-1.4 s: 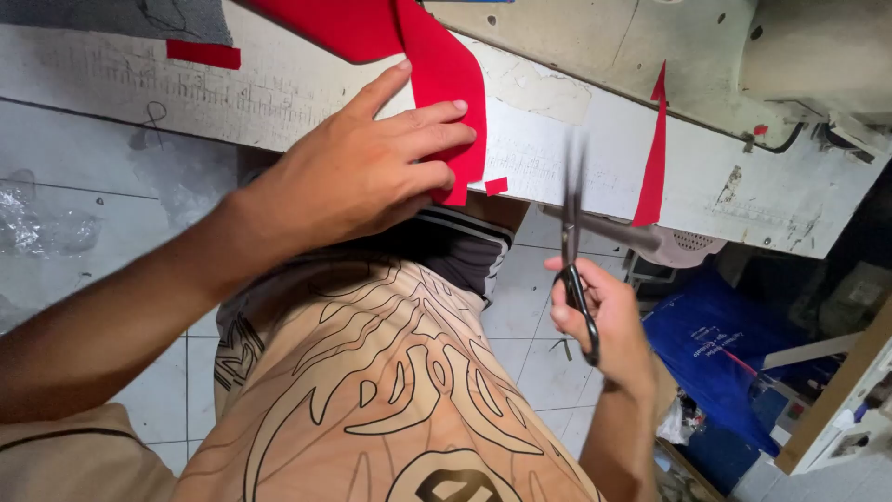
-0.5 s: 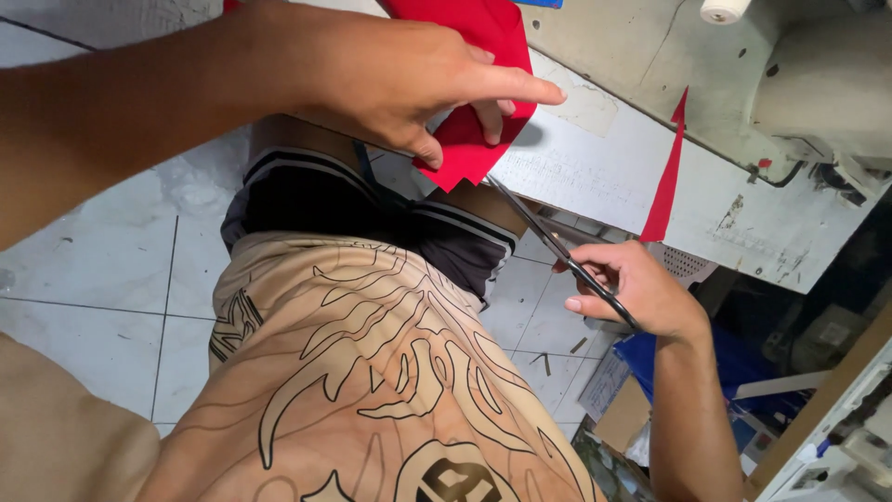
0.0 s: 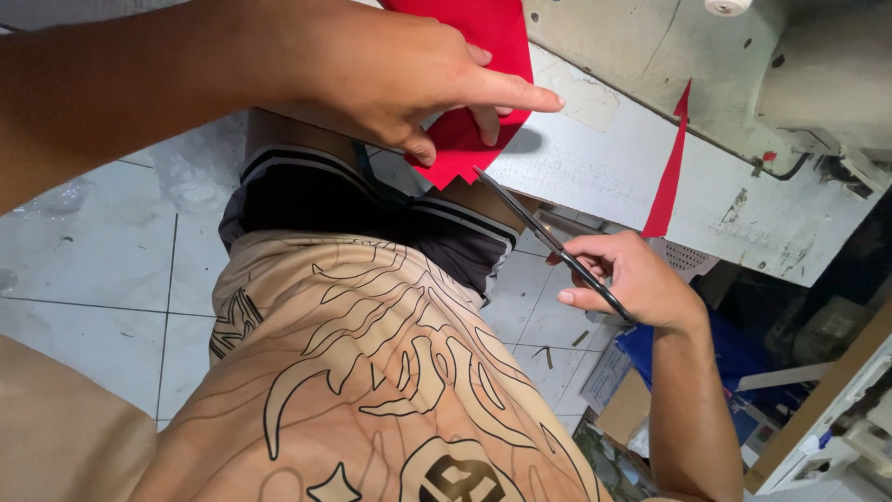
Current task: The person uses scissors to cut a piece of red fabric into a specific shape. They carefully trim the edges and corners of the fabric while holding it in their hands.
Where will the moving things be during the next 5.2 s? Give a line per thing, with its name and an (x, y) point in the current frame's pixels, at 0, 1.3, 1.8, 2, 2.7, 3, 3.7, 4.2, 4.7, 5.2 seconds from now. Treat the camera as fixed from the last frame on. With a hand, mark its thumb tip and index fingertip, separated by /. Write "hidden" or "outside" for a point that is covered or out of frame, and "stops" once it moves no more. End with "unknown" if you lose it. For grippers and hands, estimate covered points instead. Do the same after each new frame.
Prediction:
black-handled scissors: (560, 251) (538, 252) (494, 250) (467, 240) (441, 234) (430, 225) (537, 202) (490, 265) (530, 274) (468, 256)
large angled red fabric piece: (502, 49) (493, 78) (464, 73) (452, 75) (434, 78) (425, 68) (497, 67) (556, 107) (566, 110) (548, 109)
left hand: (419, 155)/(550, 103) (407, 210)/(404, 209) (412, 165)/(415, 186) (379, 158)/(386, 185) (374, 172)/(374, 178) (372, 177)/(372, 171) (485, 142)/(486, 139) (486, 181)/(481, 177) (457, 178)/(454, 175) (440, 182)/(441, 180)
right hand: (556, 299)/(563, 276) (537, 301)/(532, 281) (499, 311)/(492, 279) (463, 299)/(465, 271) (443, 298)/(429, 254) (429, 290)/(420, 241) (525, 277)/(499, 215) (473, 331)/(460, 282) (513, 323)/(497, 289) (447, 320)/(447, 277)

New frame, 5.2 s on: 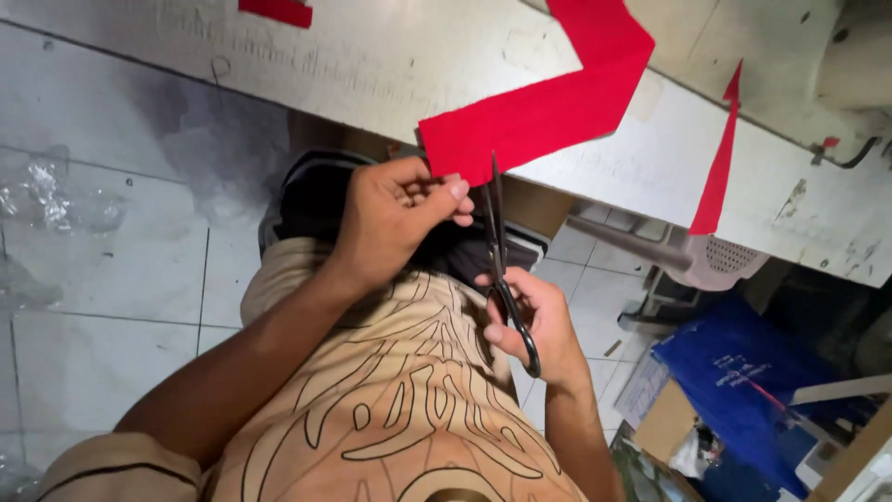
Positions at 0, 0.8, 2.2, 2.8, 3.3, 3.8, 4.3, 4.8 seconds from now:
black-handled scissors: (498, 262) (480, 250) (480, 251) (480, 252) (480, 250) (478, 247) stops
large angled red fabric piece: (583, 100) (567, 99) (562, 100) stops
left hand: (467, 184)/(467, 182) (446, 184)/(450, 186) (454, 191)/(451, 183) (451, 192)/(451, 184) (451, 189)/(449, 183) (448, 189)/(446, 188) stops
right hand: (477, 331)/(476, 285) (457, 309)/(460, 275) (458, 307)/(461, 280) (461, 304)/(462, 280) (464, 306)/(461, 278) (468, 318)/(459, 277) (459, 314)/(454, 272) (460, 310)/(456, 271)

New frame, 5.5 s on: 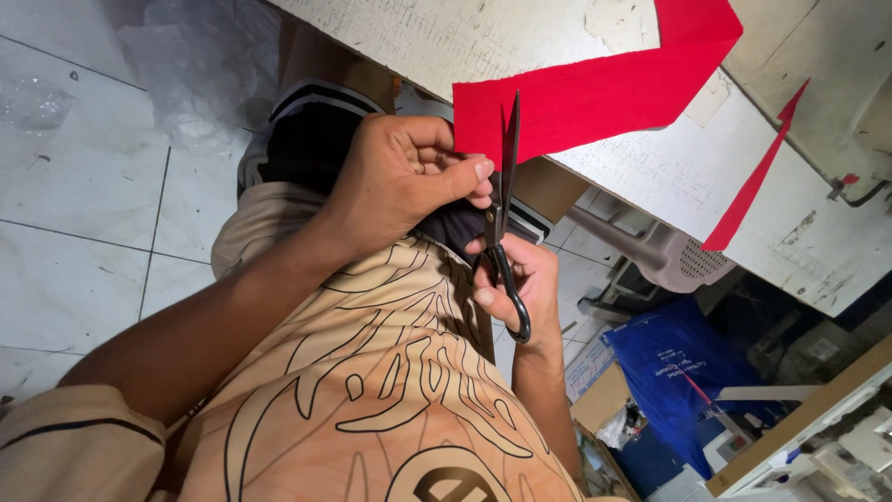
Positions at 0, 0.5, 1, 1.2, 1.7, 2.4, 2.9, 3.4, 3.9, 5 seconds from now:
black-handled scissors: (496, 226) (501, 226) (501, 225) (499, 225) (500, 222) (507, 222) (512, 272) (524, 318) (529, 298) (534, 288)
large angled red fabric piece: (636, 86) (636, 88) (640, 93) (635, 91) (634, 91) (629, 89) (598, 130) (598, 167) (579, 161) (569, 172)
left hand: (489, 168)/(486, 164) (489, 171)/(487, 167) (493, 177)/(485, 169) (496, 178)/(489, 172) (493, 179)/(489, 174) (478, 153)/(462, 172) (498, 205)/(494, 205) (570, 205)/(556, 224) (557, 230)/(568, 189) (549, 246)/(558, 142)
right hand: (469, 294)/(467, 253) (493, 323)/(469, 252) (497, 323)/(470, 249) (483, 321)/(468, 252) (480, 313)/(469, 250) (500, 306)/(475, 245) (499, 348)/(481, 288) (514, 392)/(499, 330) (522, 370)/(497, 314) (529, 371)/(499, 302)

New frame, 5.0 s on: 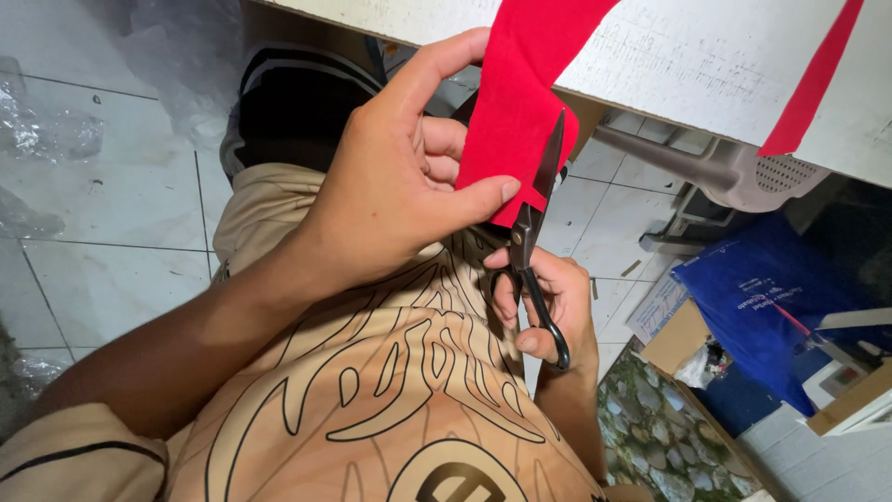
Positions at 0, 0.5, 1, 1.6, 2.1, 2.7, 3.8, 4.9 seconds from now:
large angled red fabric piece: (523, 84) (523, 85) (531, 88) (528, 86) (528, 84) (524, 83) (534, 59) (530, 58)
left hand: (514, 187)/(503, 46) (512, 183)/(495, 51) (520, 179)/(498, 54) (519, 176)/(498, 52) (520, 175)/(497, 53) (518, 175)/(488, 52) (532, 164)/outside (531, 158)/outside
right hand: (522, 339)/(493, 260) (505, 328)/(486, 258) (499, 320)/(486, 255) (495, 318)/(485, 249) (488, 313)/(484, 248) (486, 306)/(483, 254) (482, 302)/(488, 261) (472, 289)/(487, 263)

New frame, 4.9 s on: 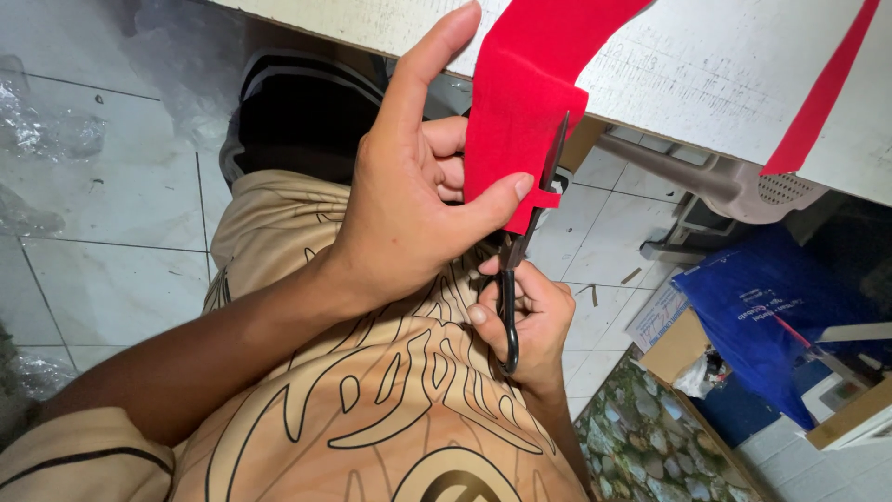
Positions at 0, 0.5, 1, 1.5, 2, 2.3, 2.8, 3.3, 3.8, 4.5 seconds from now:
black-handled scissors: (516, 248) (533, 262) (591, 308) (585, 298) (567, 309) (556, 325) (575, 317) (567, 313) (558, 308) (551, 297)
large angled red fabric piece: (530, 81) (550, 65) (543, 57) (552, 16) (559, 93) (563, 104) (541, 118) (548, 120) (539, 108) (532, 109)
left hand: (530, 180)/(469, 19) (505, 188)/(565, 139) (416, 185)/(565, 132) (414, 179)/(576, 129) (430, 204)/(580, 177) (439, 222)/(579, 186) (420, 238)/(575, 220) (429, 247)/(578, 216) (440, 261)/(571, 226) (437, 255)/(559, 225)
right hand: (469, 305)/(485, 277) (535, 364)/(502, 274) (599, 409)/(564, 322) (603, 418)/(560, 318) (581, 407)/(539, 317) (575, 424)/(530, 331) (597, 422)/(549, 331) (595, 419)/(543, 323) (581, 411)/(534, 321) (563, 387)/(532, 315)

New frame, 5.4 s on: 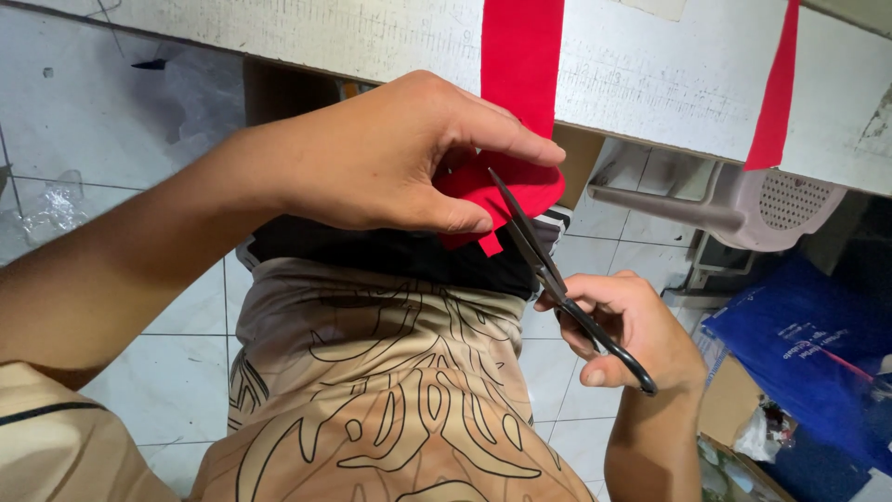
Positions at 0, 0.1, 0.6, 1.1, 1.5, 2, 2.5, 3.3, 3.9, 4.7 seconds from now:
black-handled scissors: (556, 286) (554, 283) (554, 275) (553, 274) (554, 274) (554, 275) (535, 269) (531, 199) (529, 235) (527, 285)
large angled red fabric piece: (521, 86) (521, 86) (522, 84) (522, 84) (522, 85) (521, 135) (510, 121) outside outside outside
left hand: (481, 218)/(558, 164) (489, 217)/(558, 160) (488, 212)/(559, 154) (489, 211)/(556, 150) (488, 210)/(559, 149) (481, 197)/(563, 119) (488, 125)/(564, 66) (501, 95)/(468, 59) (557, 63)/outside (548, 54)/outside
right hand: (585, 375)/(540, 315) (581, 374)/(539, 310) (576, 364)/(540, 303) (570, 357)/(542, 304) (566, 352)/(544, 304) (568, 361)/(543, 305) (559, 355)/(522, 304) (504, 292)/(490, 226) (506, 333)/(496, 256) (498, 341)/(502, 298)

